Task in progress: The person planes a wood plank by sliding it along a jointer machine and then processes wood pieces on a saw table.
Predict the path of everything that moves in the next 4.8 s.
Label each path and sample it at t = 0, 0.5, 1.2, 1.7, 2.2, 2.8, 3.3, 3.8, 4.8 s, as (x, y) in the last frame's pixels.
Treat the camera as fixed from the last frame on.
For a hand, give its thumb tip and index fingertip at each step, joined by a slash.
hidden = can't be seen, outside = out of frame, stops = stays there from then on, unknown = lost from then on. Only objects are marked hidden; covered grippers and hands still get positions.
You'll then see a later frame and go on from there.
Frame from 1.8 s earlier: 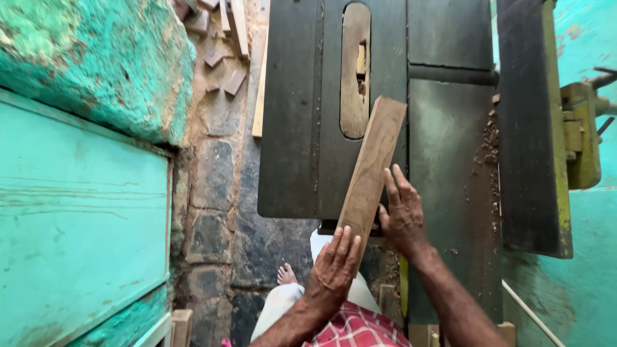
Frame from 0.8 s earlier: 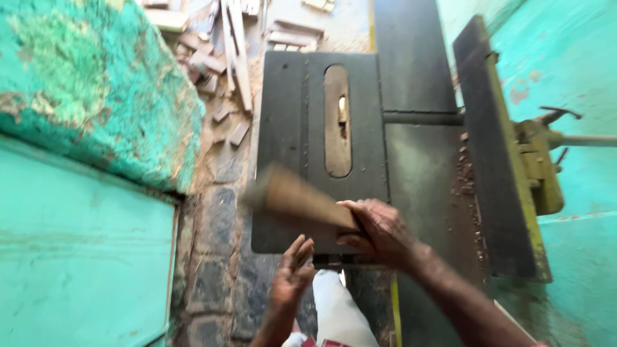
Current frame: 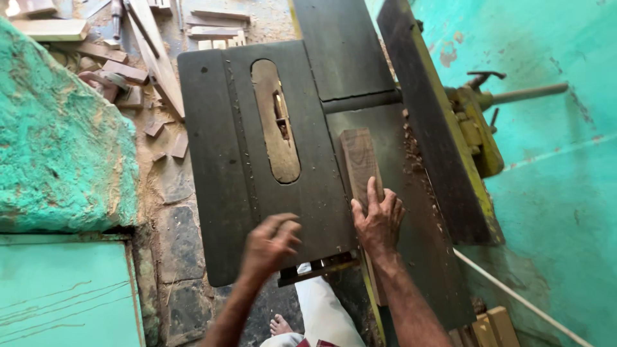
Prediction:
brown wooden plank: (369, 210) (388, 163) (404, 154) (399, 136) (391, 112) (388, 89) (380, 68) (368, 46) (405, 200)
left hand: (293, 227)/(295, 220) (239, 204)/(200, 187) (245, 206)/(199, 188) (246, 211)/(200, 191) (250, 215)/(200, 194) (254, 223)/(203, 199) (257, 226)/(203, 200) (257, 224)/(206, 199) (253, 204)/(211, 185)
right hand: (354, 204)/(372, 180) (374, 146)/(392, 126) (387, 139)/(403, 118) (380, 124)/(396, 103) (375, 102)/(387, 80) (373, 76)/(379, 51) (364, 47)/(372, 30) (350, 25)/(359, 13) (408, 197)/(413, 189)

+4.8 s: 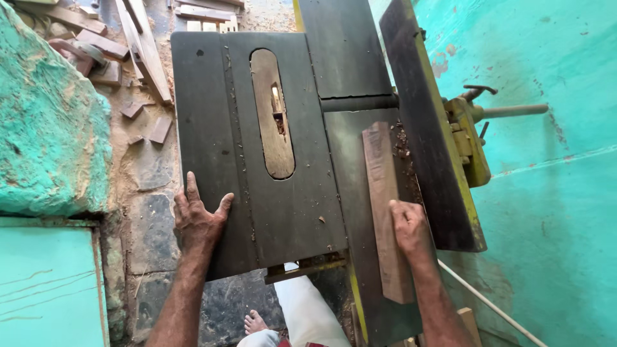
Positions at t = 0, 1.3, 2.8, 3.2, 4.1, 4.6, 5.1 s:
brown wooden plank: (388, 207) (380, 132) (308, 222) (386, 198) (400, 165) (402, 150) (399, 131)
left hand: (233, 198)/(189, 174) (235, 203)/(188, 178) (351, 294)/(347, 266) (343, 313)/(338, 274) (242, 213)/(197, 193) (242, 217)/(195, 195) (242, 219)/(194, 196)
right hand: (392, 204)/(397, 196) (375, 136)/(388, 108) (331, 232)/(318, 222) (377, 191)/(392, 163) (390, 166)/(407, 133) (393, 154)/(410, 120) (392, 135)/(407, 101)

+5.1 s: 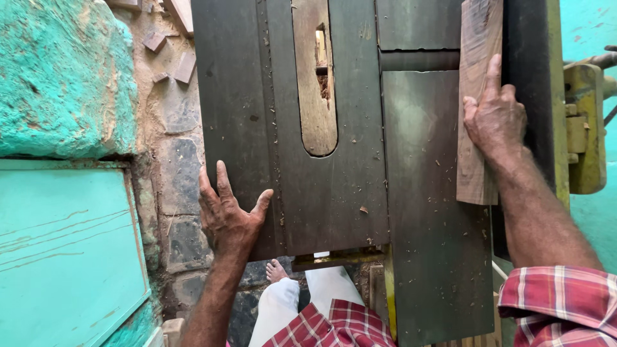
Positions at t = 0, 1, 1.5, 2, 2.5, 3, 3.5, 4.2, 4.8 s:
brown wooden plank: (478, 96) (475, 10) outside (455, 181) (457, 150) (465, 132) (469, 101) (469, 57) (471, 7)
right hand: (467, 101)/(502, 55) (467, 0)/outside outside (441, 177)/(471, 144) (444, 148)/(476, 110) (450, 131)/(485, 91) (454, 102)/(489, 57) (455, 55)/(487, 8) outside

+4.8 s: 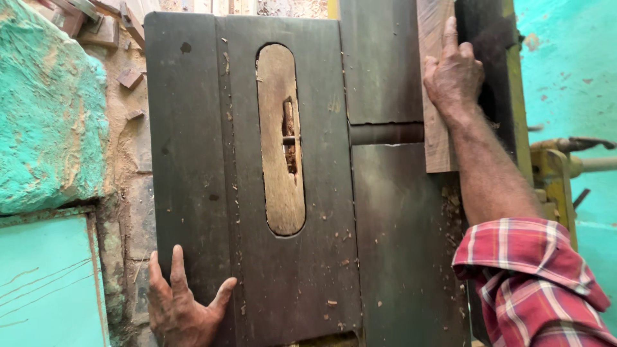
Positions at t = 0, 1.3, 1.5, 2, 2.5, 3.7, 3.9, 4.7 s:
brown wooden plank: (439, 75) (321, 187) (276, 241) (268, 265) (278, 253) (430, 212) (431, 196) (435, 104)
left hand: (234, 281)/(175, 249) (306, 310)/(316, 279) outside/(301, 320) outside/(263, 342) outside/(287, 335) (212, 252)/(166, 228) (221, 257)/(167, 233) (228, 274)/(167, 244)
right hand: (431, 61)/(454, 18) (333, 164)/(308, 171) (288, 232)/(272, 227) (298, 343)/(299, 310) outside/(314, 311) (418, 210)/(448, 183) (420, 195)/(449, 166) (429, 89)/(453, 51)

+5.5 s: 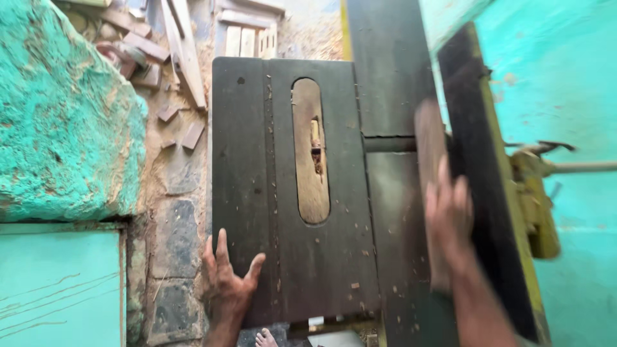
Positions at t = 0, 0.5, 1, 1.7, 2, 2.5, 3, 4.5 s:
brown wooden plank: (436, 191) (439, 208) (434, 155) (431, 91) (412, 86) (353, 277) (430, 236) (441, 134)
left hand: (264, 258)/(220, 231) (266, 252)/(224, 227) (268, 259)/(221, 232) (266, 272)/(218, 241) (263, 261)/(218, 234) outside/(403, 346) (427, 201)/(385, 157) (254, 257)/(207, 232)
right hand: (428, 186)/(445, 156) (430, 205)/(448, 177) (427, 152)/(444, 124) (429, 71)/(439, 46) (410, 64)/(417, 51) (357, 237)/(334, 242) (406, 285)/(453, 255) (433, 141)/(451, 111)

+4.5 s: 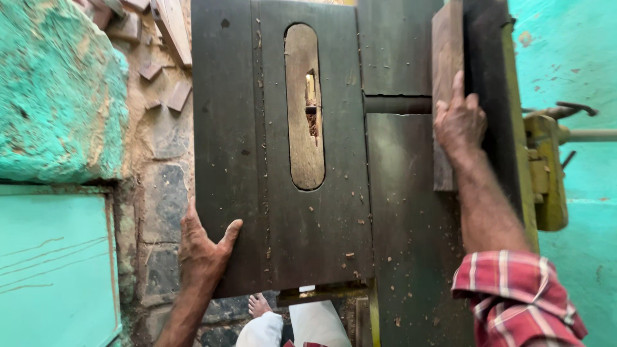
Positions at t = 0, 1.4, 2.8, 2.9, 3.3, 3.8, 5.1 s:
brown wooden plank: (447, 96) (445, 147) (437, 96) (440, 176) (441, 175) (445, 136) (447, 41)
left hand: (241, 224)/(189, 196) (242, 216)/(191, 190) (237, 218)/(191, 201) (238, 213)/(191, 197) (240, 208)/(194, 193) (240, 212)/(194, 195) (239, 232)/(191, 211)
right hand: (439, 105)/(461, 71) (436, 155)/(456, 123) (431, 99)/(450, 70) (432, 175)/(451, 145) (431, 179)/(455, 148) (435, 141)/(458, 110) (442, 27)/outside

